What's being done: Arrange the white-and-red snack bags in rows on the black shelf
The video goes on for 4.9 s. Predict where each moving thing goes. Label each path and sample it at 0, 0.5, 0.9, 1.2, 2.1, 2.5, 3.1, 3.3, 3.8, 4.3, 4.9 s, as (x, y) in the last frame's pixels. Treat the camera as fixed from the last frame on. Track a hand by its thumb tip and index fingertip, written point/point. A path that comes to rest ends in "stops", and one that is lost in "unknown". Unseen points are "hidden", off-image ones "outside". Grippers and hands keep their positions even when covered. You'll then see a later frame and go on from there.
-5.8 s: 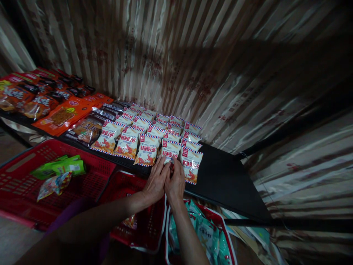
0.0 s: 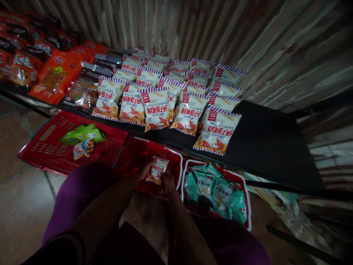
white-and-red snack bag: (158, 170) (170, 179) (187, 177) (190, 175) (183, 180) (191, 178) (191, 164) (198, 162) (211, 161) (209, 159) (195, 157)
right hand: (160, 171)/(161, 172) (177, 179)/(176, 172) (208, 169)/(199, 162) (209, 165)/(201, 159) (208, 170)/(195, 164) (214, 170)/(203, 162) (202, 179)/(199, 164) (210, 176)/(205, 162) (219, 173)/(214, 164) (219, 171)/(212, 162) (204, 177)/(206, 157)

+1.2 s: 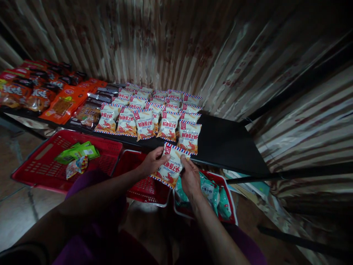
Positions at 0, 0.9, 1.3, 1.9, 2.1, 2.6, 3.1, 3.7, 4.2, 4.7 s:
white-and-red snack bag: (171, 166) (166, 170) (172, 168) (171, 158) (175, 156) (183, 154) (182, 153) (173, 153) stops
left hand: (171, 157)/(172, 152) (164, 150)/(161, 159) (169, 160)/(169, 163) (167, 153)/(168, 154) (169, 155)/(172, 154) (172, 162)/(171, 155) (171, 161)/(171, 155) (169, 156)/(169, 154) stops
right hand: (182, 156)/(178, 155) (181, 159)/(175, 159) (185, 159)/(180, 157) (178, 166)/(177, 159) (183, 163)/(181, 157) (189, 161)/(187, 157) (188, 160)/(186, 156) (179, 164)/(181, 153) (173, 169)/(183, 152) (175, 168)/(185, 151)

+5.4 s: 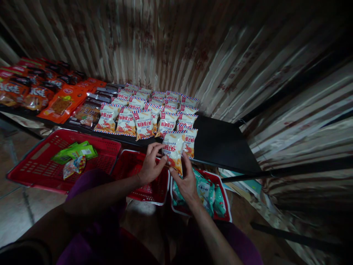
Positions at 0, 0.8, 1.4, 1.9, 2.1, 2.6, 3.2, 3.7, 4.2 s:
white-and-red snack bag: (173, 152) (169, 157) (173, 164) (169, 167) (169, 168) (176, 168) (181, 166) (177, 160) (171, 150)
left hand: (166, 157)/(166, 147) (164, 165)/(167, 155) (168, 159)/(171, 155) (167, 155)/(167, 158) (167, 156)/(167, 161) (172, 165)/(175, 162) (173, 169)/(175, 170) (170, 160)/(171, 164) (165, 151)/(167, 152)
right hand: (171, 168)/(183, 151) (186, 164)/(187, 155) (183, 161)/(181, 156) (183, 160)/(178, 159) (183, 160)/(179, 159) (190, 158)/(186, 159) (194, 157)/(191, 157) (194, 157)/(187, 153) (179, 164)/(180, 154)

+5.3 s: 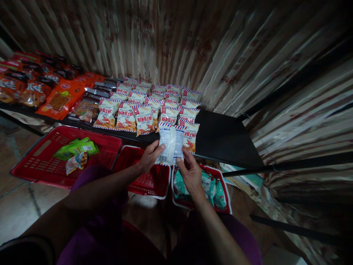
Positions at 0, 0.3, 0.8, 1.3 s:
white-and-red snack bag: (170, 145) (171, 146) (174, 147) (181, 147)
left hand: (166, 146)/(168, 142) (166, 147)/(169, 143) (163, 148)/(169, 142) (171, 159)/(174, 147)

